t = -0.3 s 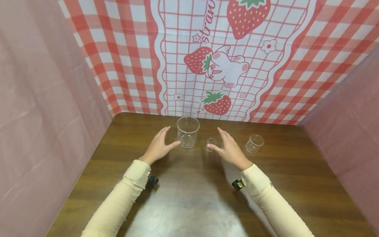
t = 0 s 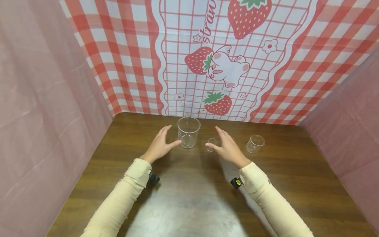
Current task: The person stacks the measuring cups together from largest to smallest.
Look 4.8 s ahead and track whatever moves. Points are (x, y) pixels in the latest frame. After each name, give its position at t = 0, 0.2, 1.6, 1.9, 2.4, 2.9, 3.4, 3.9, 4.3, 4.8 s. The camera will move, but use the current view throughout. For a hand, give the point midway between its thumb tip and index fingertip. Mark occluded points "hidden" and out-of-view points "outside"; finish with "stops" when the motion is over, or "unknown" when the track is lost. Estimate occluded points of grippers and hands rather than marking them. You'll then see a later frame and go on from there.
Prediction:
left hand: (179, 133) (180, 132) (183, 129) (185, 128) (187, 127) stops
right hand: (214, 135) (214, 133) (204, 129) (201, 129) (198, 130) stops

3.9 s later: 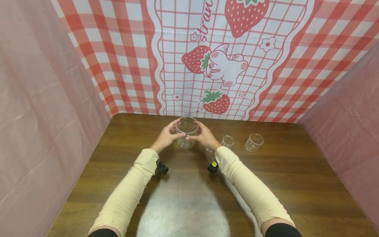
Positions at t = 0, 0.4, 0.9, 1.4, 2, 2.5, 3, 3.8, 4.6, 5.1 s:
large clear glass beaker: (187, 133) (187, 133) (187, 133) (187, 133) (188, 135) (190, 137) (191, 140) (195, 152) (197, 159) (197, 160)
left hand: (186, 126) (186, 126) (187, 125) (186, 127) (187, 129) (188, 132) (189, 135) (193, 147) (197, 155) (197, 156)
right hand: (193, 129) (193, 130) (194, 128) (195, 129) (196, 131) (198, 133) (199, 137) (202, 148) (204, 157) (204, 158)

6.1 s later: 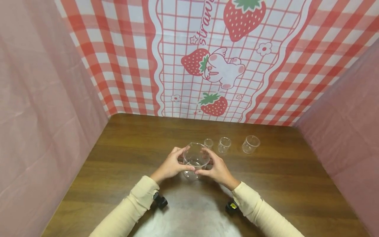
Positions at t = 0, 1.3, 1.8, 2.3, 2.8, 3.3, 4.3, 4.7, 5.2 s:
right hand: (202, 160) (202, 159) (204, 159) (207, 157) (210, 152) (215, 146) (226, 131) (230, 127) (237, 125)

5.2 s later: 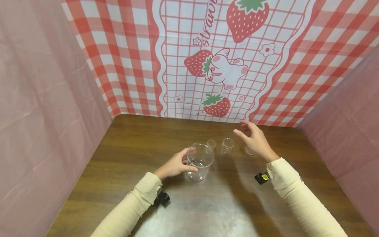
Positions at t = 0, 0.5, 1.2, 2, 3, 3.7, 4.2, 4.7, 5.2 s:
right hand: (240, 126) (245, 122) (253, 119) (257, 128) (257, 141) stops

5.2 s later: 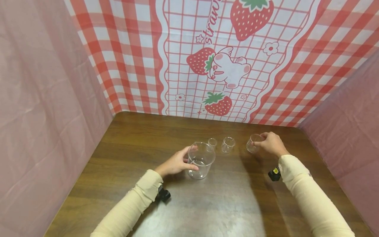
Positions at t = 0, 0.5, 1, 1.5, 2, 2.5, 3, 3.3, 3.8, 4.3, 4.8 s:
medium clear glass beaker: (255, 144) (255, 141) (252, 138) (251, 137) (248, 135) (245, 134) (242, 133) (241, 133) (237, 133) (231, 134) (226, 135)
right hand: (258, 140) (257, 138) (254, 135) (253, 134) (250, 133) (248, 132) (246, 131) (244, 131) (240, 131) (235, 132) (229, 134)

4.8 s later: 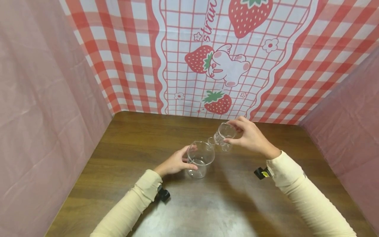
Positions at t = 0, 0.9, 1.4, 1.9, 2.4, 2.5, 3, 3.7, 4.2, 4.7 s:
medium clear glass beaker: (225, 134) (215, 138) (211, 141) (206, 146) (203, 151) (202, 151) (201, 154) (199, 159) (198, 163) (198, 165)
right hand: (228, 133) (219, 138) (214, 141) (209, 144) (205, 150) (204, 151) (202, 153) (200, 156) (196, 159) (197, 159)

